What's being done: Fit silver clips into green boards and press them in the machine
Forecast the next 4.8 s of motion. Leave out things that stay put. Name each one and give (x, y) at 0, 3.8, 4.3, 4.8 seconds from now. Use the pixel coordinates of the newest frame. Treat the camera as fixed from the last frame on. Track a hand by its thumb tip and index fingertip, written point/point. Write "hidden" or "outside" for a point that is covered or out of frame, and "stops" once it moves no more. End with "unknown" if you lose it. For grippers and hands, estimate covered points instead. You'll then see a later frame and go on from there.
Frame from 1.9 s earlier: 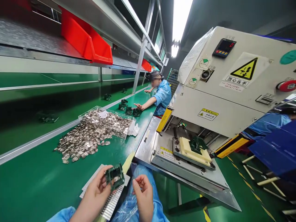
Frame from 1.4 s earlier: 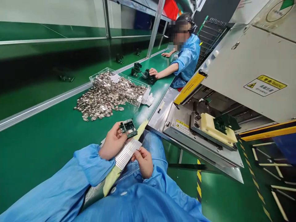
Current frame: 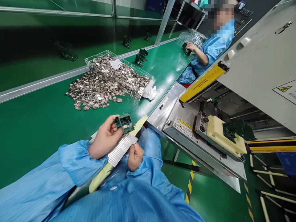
green board: (124, 123) (253, 138) (246, 133) (246, 133)
green board: (238, 130) (158, 154) (164, 146) (163, 143)
left hand: (128, 127)/(124, 118) (159, 164)/(166, 145) (166, 150)/(170, 136) (168, 145)/(170, 134)
right hand: (132, 144)/(127, 151) (246, 140)/(255, 130) (258, 154)/(263, 148) (264, 190)/(244, 181)

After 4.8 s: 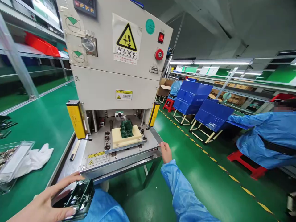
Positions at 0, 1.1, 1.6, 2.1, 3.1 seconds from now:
green board: (79, 199) (72, 192) outside hidden hidden
left hand: (75, 200)/(84, 177) (77, 202)/(86, 173) outside/(62, 187) unknown

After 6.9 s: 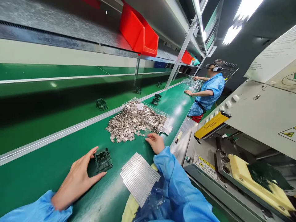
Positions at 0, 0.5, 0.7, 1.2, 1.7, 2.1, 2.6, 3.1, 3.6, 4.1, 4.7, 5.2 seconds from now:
green board: (103, 160) (129, 154) (137, 159) (139, 166) (137, 166) (138, 166) (144, 174) (147, 157) (149, 161) (149, 159) stops
small silver clip: (144, 136) (152, 156) (146, 164) hidden hidden hidden hidden hidden hidden hidden hidden hidden
left hand: (102, 171)/(96, 149) (136, 164)/(127, 153) (143, 170)/(135, 153) (140, 172)/(137, 156) (138, 167)/(137, 157) (141, 169)/(137, 159) (147, 178)/(143, 164) (153, 166)/(146, 155) (154, 163)/(148, 153) (154, 162)/(148, 152) (150, 164)/(147, 153) (150, 164)/(147, 153)
right hand: (146, 139)/(147, 138) (153, 153)/(154, 154) (149, 164)/(149, 166) (144, 166)/(143, 167) (142, 167)/(144, 166) (142, 168)/(147, 169) (149, 175)/(157, 180) (168, 184)/(164, 188) (156, 179)/(154, 188) (150, 185)/(147, 197) (155, 195)/(153, 197) (158, 192)/(156, 196)

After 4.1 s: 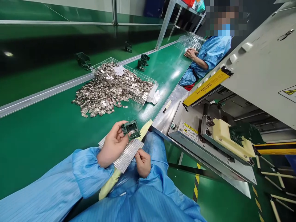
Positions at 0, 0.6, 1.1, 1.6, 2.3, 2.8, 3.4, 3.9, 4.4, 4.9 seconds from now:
green board: (244, 134) (244, 134) (244, 134) (244, 134) (244, 134) (244, 134) (244, 134) (244, 134) (249, 132) (171, 146)
green board: (131, 130) (129, 131) (129, 129) (129, 131) (130, 132) (131, 133) (148, 151) (206, 175) (295, 175) (250, 136)
left hand: (133, 133)/(128, 124) (129, 135)/(127, 124) (129, 136)/(127, 124) (130, 136)/(126, 125) (129, 136)/(128, 125) (129, 137)/(127, 127) (146, 153)/(145, 140) (198, 172)/(199, 155) (268, 146)/(255, 122) (177, 154)/(177, 137)
right hand: (135, 152)/(132, 160) (141, 157)/(139, 159) (144, 154)/(142, 157) (147, 149)/(146, 150) (134, 134)/(135, 134) (131, 133)/(137, 132) (149, 149)/(154, 138) (218, 209)/(219, 163) outside (251, 139)/(254, 126)

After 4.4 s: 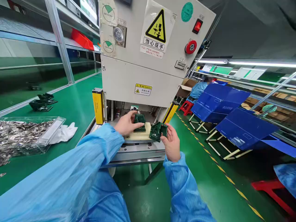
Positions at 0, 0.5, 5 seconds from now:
green board: (139, 119) (84, 176) outside
green board: (158, 131) (139, 122) hidden
left hand: (144, 123)/(139, 112) (81, 181)/(90, 159) unknown
right hand: (160, 136)/(165, 124) (137, 124)/(140, 114) outside/(18, 163)

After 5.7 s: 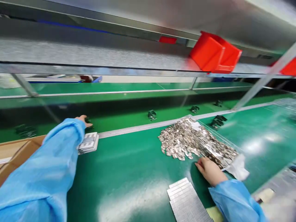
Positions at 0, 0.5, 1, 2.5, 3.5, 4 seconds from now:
green board: (88, 121) (131, 126) (155, 171) outside (221, 216) (218, 212)
small silver clip: (196, 167) (204, 186) (216, 217) hidden hidden hidden
left hand: (98, 116)/(89, 118) (130, 131)/(126, 121) (152, 183)/(149, 154) outside/(192, 211) outside/(209, 202) (209, 213)/(208, 195)
right hand: (196, 162)/(199, 166) (203, 164)/(202, 166) (216, 211)/(212, 207) outside outside outside

